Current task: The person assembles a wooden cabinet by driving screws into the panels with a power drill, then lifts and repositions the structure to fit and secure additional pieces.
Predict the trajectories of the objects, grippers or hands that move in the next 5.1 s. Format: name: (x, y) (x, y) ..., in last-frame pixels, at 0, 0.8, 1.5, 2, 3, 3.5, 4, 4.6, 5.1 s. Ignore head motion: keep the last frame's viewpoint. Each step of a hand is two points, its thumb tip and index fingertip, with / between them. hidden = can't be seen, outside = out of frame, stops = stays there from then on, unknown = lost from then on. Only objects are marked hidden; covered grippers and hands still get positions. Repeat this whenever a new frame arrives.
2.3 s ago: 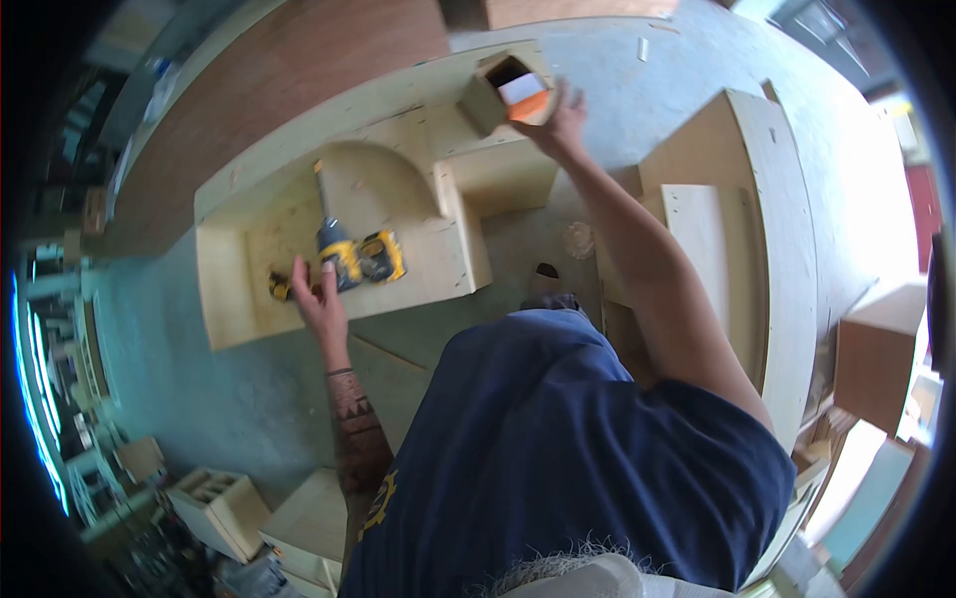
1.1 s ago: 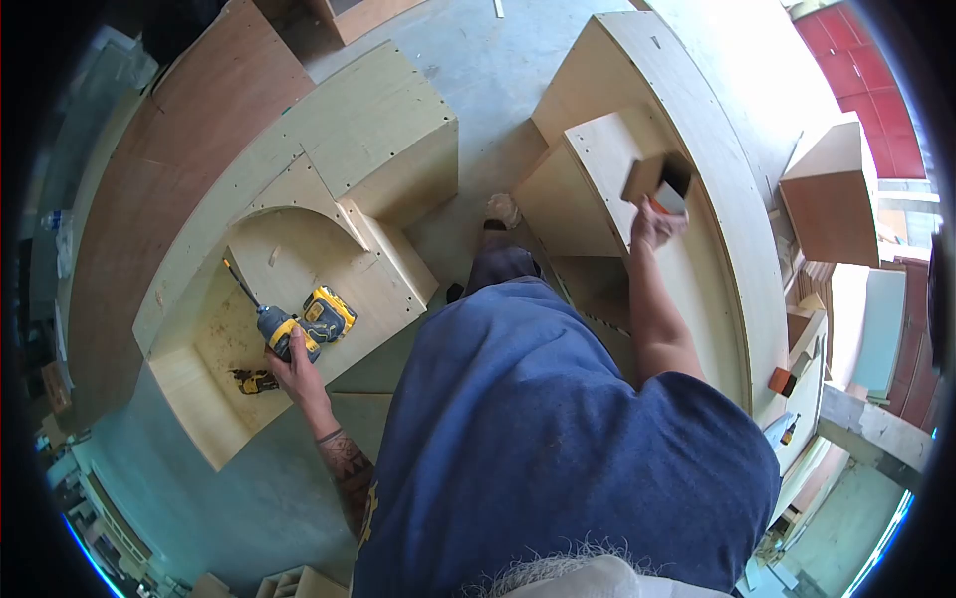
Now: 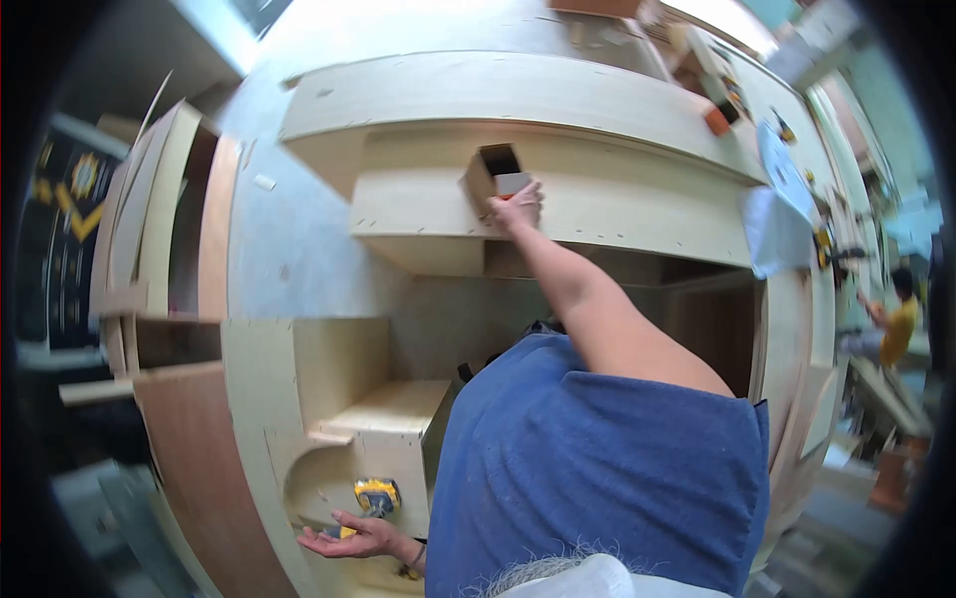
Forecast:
small open cardboard screw box with orange side: (499, 176) (578, 191) stops
yellow and black cordless drill: (370, 504) (370, 504) (370, 504) (370, 504) (370, 504) (370, 504) (370, 504) (370, 504) (356, 521)
long plywood cabinet with stepped top: (538, 172) (538, 172) (554, 162) (552, 172) (552, 181) (544, 177) (529, 187) (472, 210) (472, 210)
left hand: (332, 511)/(302, 533) (479, 263)/(477, 279) (498, 213)/(499, 230) (502, 220)/(503, 219) (509, 234)/(504, 235) (509, 243)/(509, 244) (521, 243)/(523, 251) (430, 499)/(423, 501) (327, 493)/(304, 491)
right hand: (495, 196)/(534, 178) (646, 244)/(635, 259) (665, 231)/(643, 232) (670, 232)/(650, 229) (676, 237)/(657, 235) (678, 239)/(655, 242) (672, 248)/(651, 262) (553, 330)/(560, 331) (335, 558)/(320, 513)

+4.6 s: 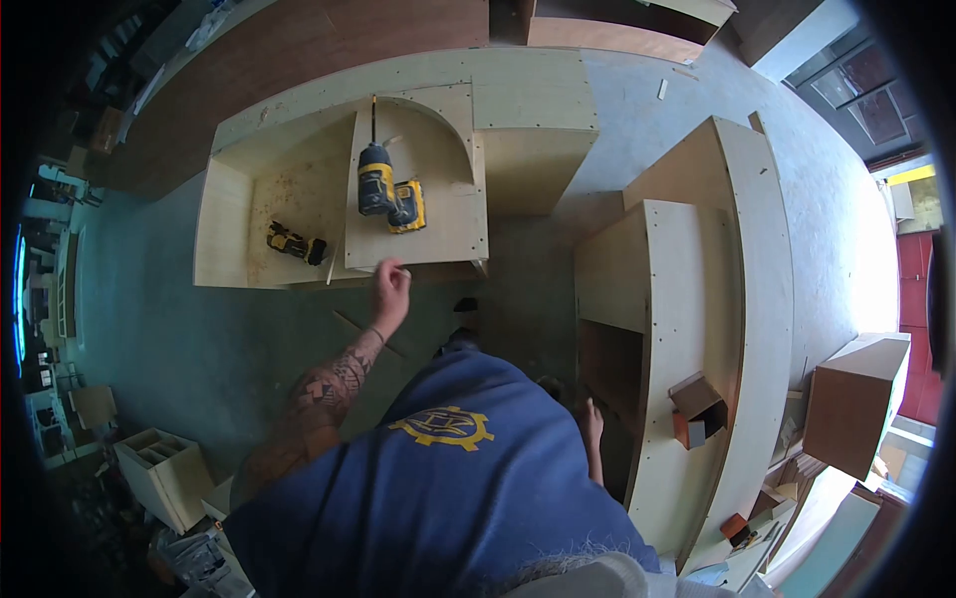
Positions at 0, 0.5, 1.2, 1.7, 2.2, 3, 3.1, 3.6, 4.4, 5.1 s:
yellow and black cordless drill: (387, 191) (382, 184) (703, 229) (739, 277) (719, 260) (644, 364) stops
plywood cabinet with curved panel: (381, 164) (381, 164) (381, 164) (393, 172) (393, 174) (411, 159) (410, 161) (397, 169) (149, 227) (149, 227)
left hand: (407, 271)/(404, 263) (402, 151)/(402, 125) (366, 199)/(355, 207) (370, 199)/(344, 212) (352, 199)/(356, 216) (349, 236)/(362, 227) (354, 236)/(365, 227) (355, 234)/(371, 235) (301, 342)/(313, 341) (290, 423)/(300, 427)
right hand: (585, 393)/(580, 398) (347, 158)/(397, 144) (733, 243)/(735, 237) (763, 280)/(756, 282) (765, 274)/(787, 294) (586, 104)/(590, 115) (586, 101)/(589, 111) (578, 84)/(584, 87) (62, 398)/(82, 415) (48, 316)/(49, 328)

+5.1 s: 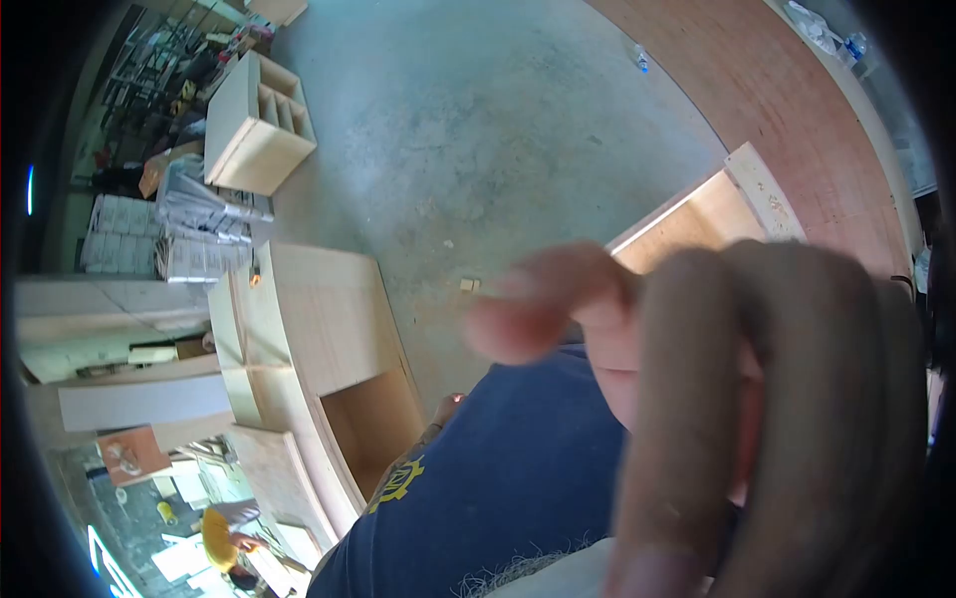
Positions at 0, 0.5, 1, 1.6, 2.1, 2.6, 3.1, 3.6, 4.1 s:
plywood cabinet with curved panel: (710, 217) (710, 217) (710, 217) (710, 217) (814, 305) (824, 346) (836, 367) (845, 393) (854, 376)
left hand: (470, 390)/(469, 392) (431, 256)/(429, 262) (466, 115)/(466, 118) (640, 154)/(638, 157) (766, 170)/(743, 194) (757, 190)/(744, 211) (790, 222)/(777, 239) (796, 212)/(775, 226) (800, 180)/(778, 202)
right hand: (787, 550)/(713, 556) outside (512, 94)/(532, 99) (637, 259)/(640, 291) (619, 293)/(623, 287) (607, 281)/(610, 287) (640, 315)/(639, 315) (646, 304)/(637, 307) (668, 285)/(666, 279)

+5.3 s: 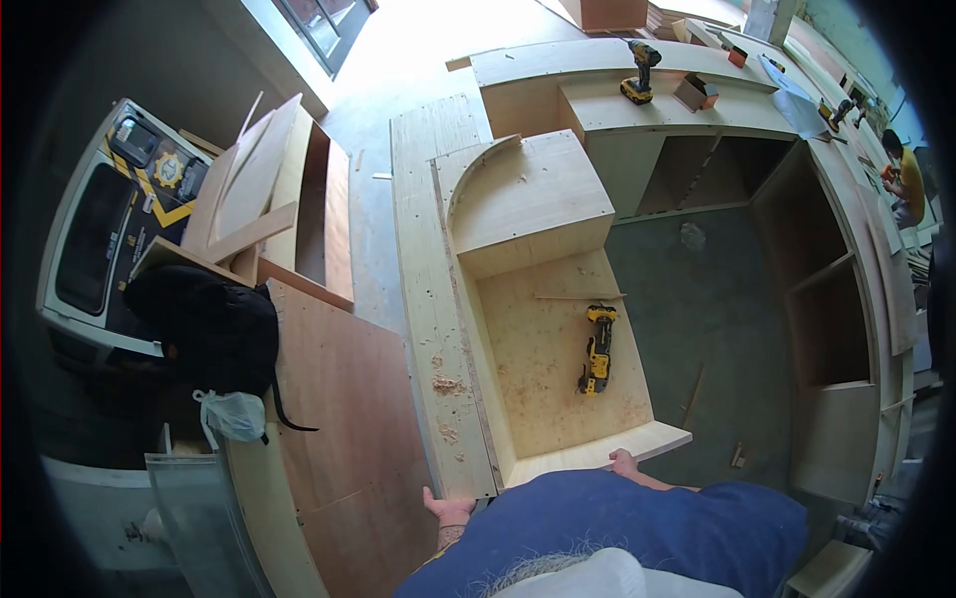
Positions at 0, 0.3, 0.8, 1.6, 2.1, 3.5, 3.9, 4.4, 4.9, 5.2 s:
plywood cabinet with curved panel: (515, 292) (495, 288) (488, 255) (490, 233) (466, 238) (477, 221) (483, 248) (437, 239) (423, 234) (437, 219)
left hand: (427, 482)/(447, 469) (430, 471)/(446, 461) (416, 435)/(434, 424) (412, 411)/(430, 406) (413, 354)/(428, 360) (411, 343)/(419, 355) (410, 341)/(426, 353) (416, 352)/(426, 362) (419, 356)/(429, 361) (408, 331)/(415, 344)
right hand: (607, 455)/(608, 455) (608, 447)/(605, 449) (604, 418)/(602, 421) (593, 402)/(594, 408) (597, 405)/(597, 407) (596, 398)/(598, 400) (595, 394)/(597, 394) (557, 400)/(568, 420) (527, 414)/(542, 432) (526, 412)/(541, 432)

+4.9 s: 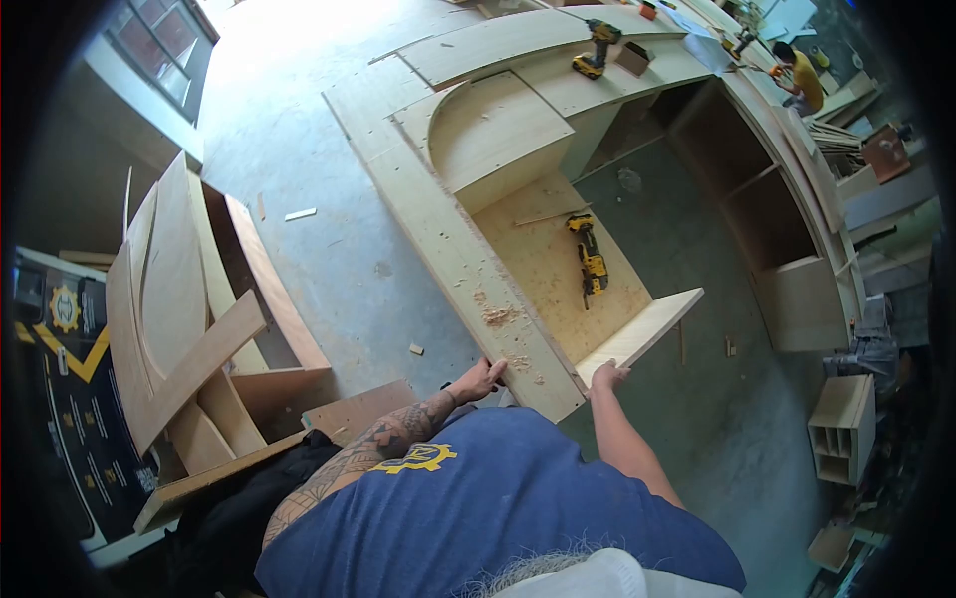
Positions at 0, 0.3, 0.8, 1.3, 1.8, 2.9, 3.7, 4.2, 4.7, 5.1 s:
plywood cabinet with curved panel: (500, 232) (505, 218) (480, 200) (476, 196) (458, 180) (449, 150) (450, 142) (444, 138) stops
left hand: (505, 358)/(501, 356) (482, 339)/(479, 347) (383, 180)/(392, 194) (382, 172)/(389, 197) (383, 179)/(392, 197) (342, 117)/(351, 141) (346, 74)/(346, 87) (350, 80)/(347, 94) stops
right hand: (613, 358)/(625, 366) (614, 357)/(627, 366) (612, 364)/(628, 375) (614, 364)/(629, 379) (593, 331)/(619, 344) (497, 194)/(498, 223) (488, 172)/(489, 205) (482, 171)/(485, 205) (478, 164)/(487, 197) (480, 165)/(489, 196)

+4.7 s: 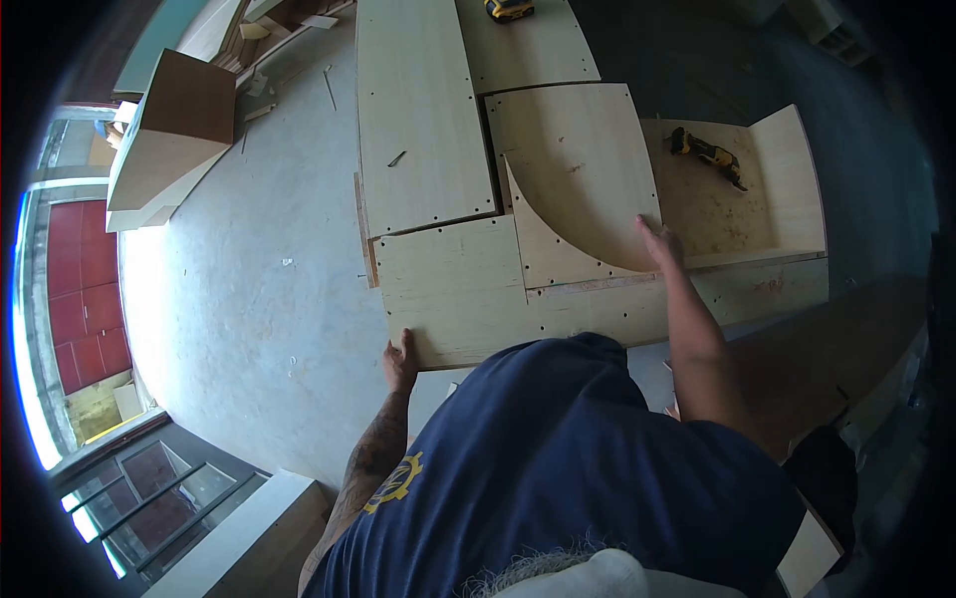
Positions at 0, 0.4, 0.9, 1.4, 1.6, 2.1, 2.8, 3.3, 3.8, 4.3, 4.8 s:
plywood cabinet with curved panel: (590, 239) (589, 242) (603, 245) (612, 245) (614, 246) (619, 237) (616, 232) (615, 229) (617, 232) (616, 231) (608, 231)
left hand: (408, 326)/(406, 333) (405, 326)/(400, 336) (411, 328)/(383, 338) stops
right hand: (637, 215)/(658, 224) (636, 212)/(654, 220) (649, 217)/(660, 206) (691, 254)/(696, 254) (690, 254)/(695, 258) stops

